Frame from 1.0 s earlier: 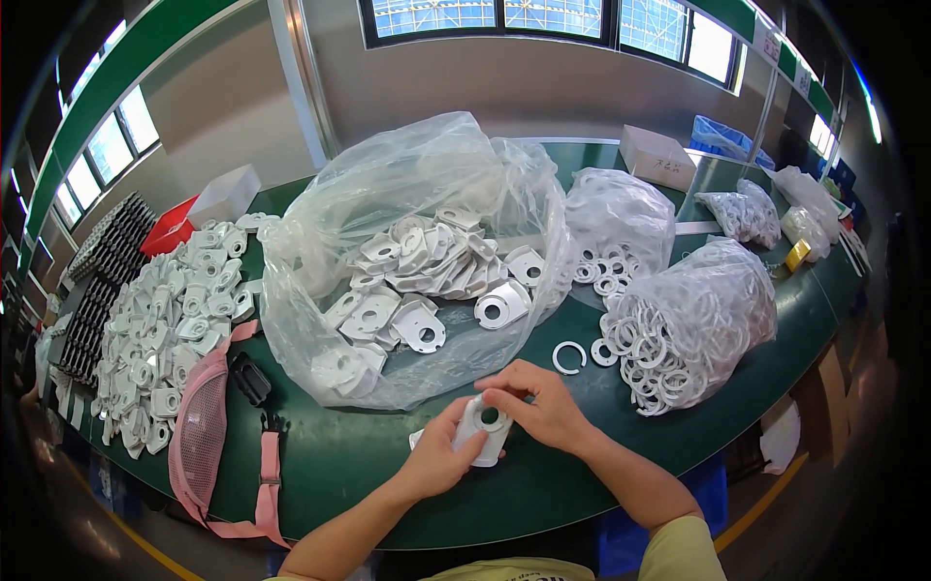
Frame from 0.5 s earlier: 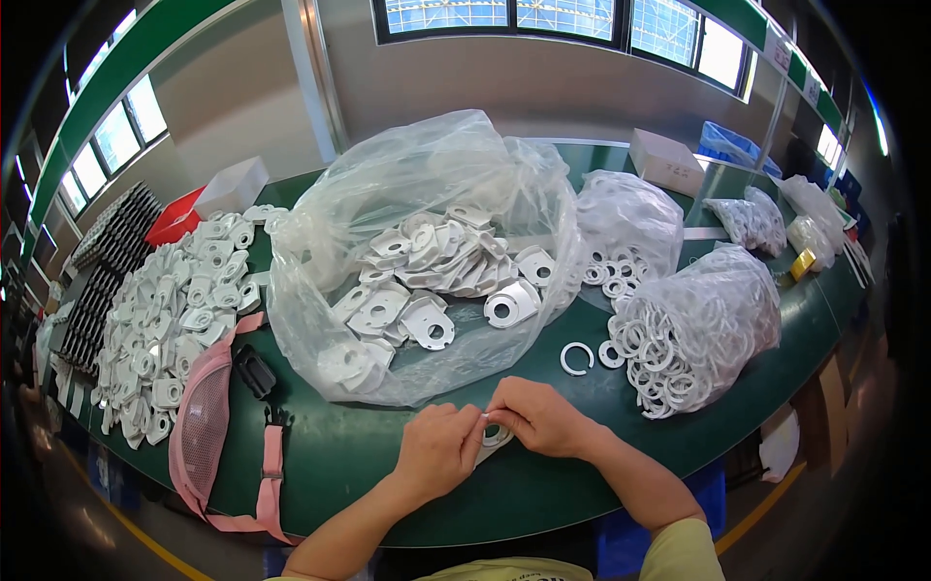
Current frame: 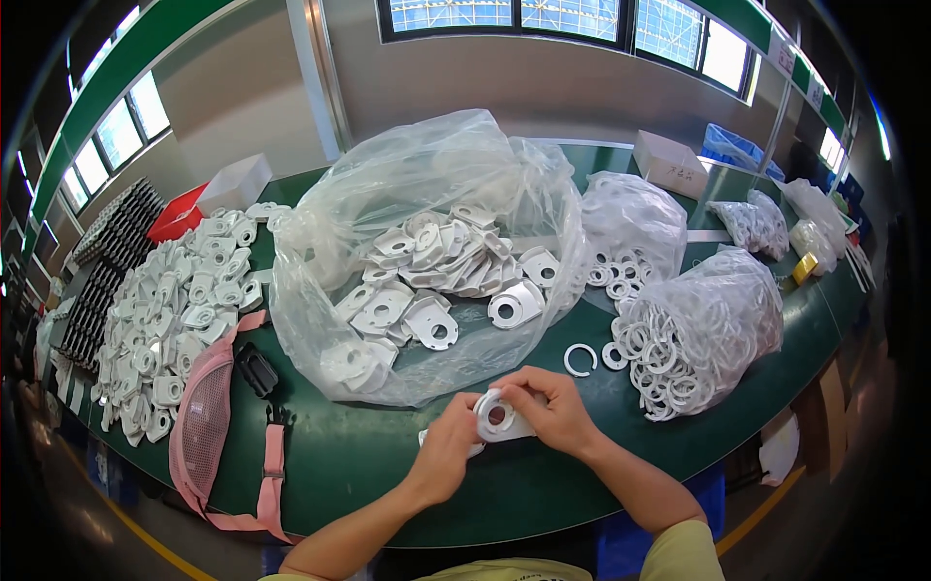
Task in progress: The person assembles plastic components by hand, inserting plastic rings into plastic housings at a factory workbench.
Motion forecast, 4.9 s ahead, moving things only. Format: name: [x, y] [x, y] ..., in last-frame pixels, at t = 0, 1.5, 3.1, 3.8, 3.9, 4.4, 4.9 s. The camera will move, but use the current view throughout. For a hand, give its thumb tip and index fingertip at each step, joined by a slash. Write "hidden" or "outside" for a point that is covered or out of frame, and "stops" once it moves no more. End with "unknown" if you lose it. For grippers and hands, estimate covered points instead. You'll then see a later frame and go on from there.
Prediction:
white plastic housing: [502, 418] [498, 426] [477, 414] [500, 423] [501, 425] [497, 427] [498, 435]
white C-shaped plastic ring: [580, 360] [580, 360] [573, 357] [507, 408] [508, 410] [505, 412] [506, 421]
left hand: [477, 411]/[491, 413] [482, 436]/[479, 380] [474, 395]/[489, 396] [497, 436]/[501, 399] [499, 437]/[504, 399] [499, 431]/[501, 398] [494, 418]/[497, 414]
right hand: [506, 394]/[498, 391] [505, 391]/[522, 402] [559, 354]/[565, 339] [512, 400]/[503, 391] [511, 403]/[501, 393] [509, 395]/[502, 385] [506, 405]/[508, 403]

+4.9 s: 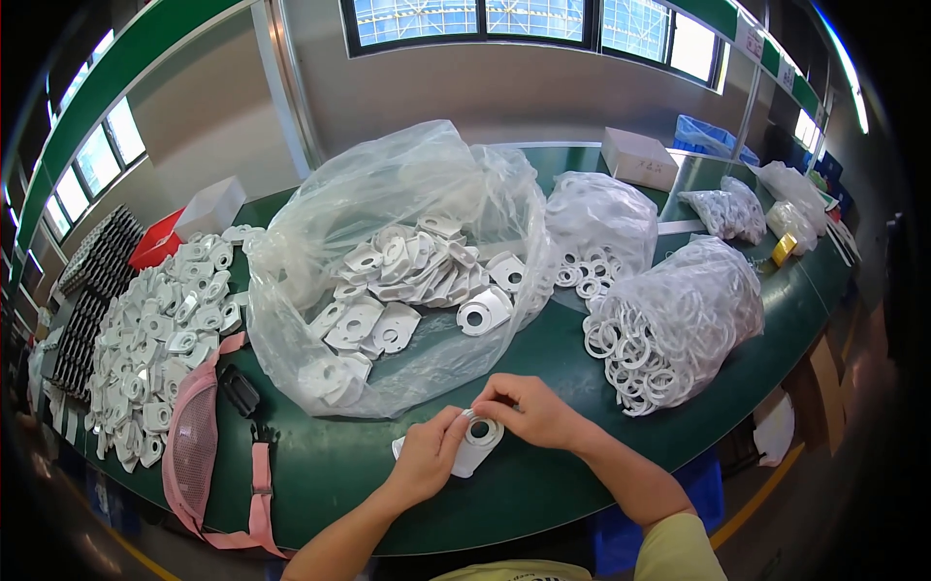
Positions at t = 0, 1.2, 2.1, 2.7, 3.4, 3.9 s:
white plastic housing: [474, 442] [474, 439] [459, 411] hidden hidden hidden
white C-shaped plastic ring: [482, 427] [462, 429] [464, 395] hidden hidden hidden
handful of white plastic washers: [588, 272] [588, 272] [588, 272] [584, 276] [551, 289] [565, 282]
left hand: [468, 425]/[472, 421] [452, 412]/[454, 420] [459, 426]/[447, 379] [215, 340]/[175, 346] [386, 330]/[351, 293] [388, 344]/[370, 322]
right hand: [480, 411]/[482, 409] [464, 414]/[466, 415] [485, 378]/[482, 385] [601, 300]/[595, 297] [532, 277]/[543, 254] [565, 275]/[568, 266]

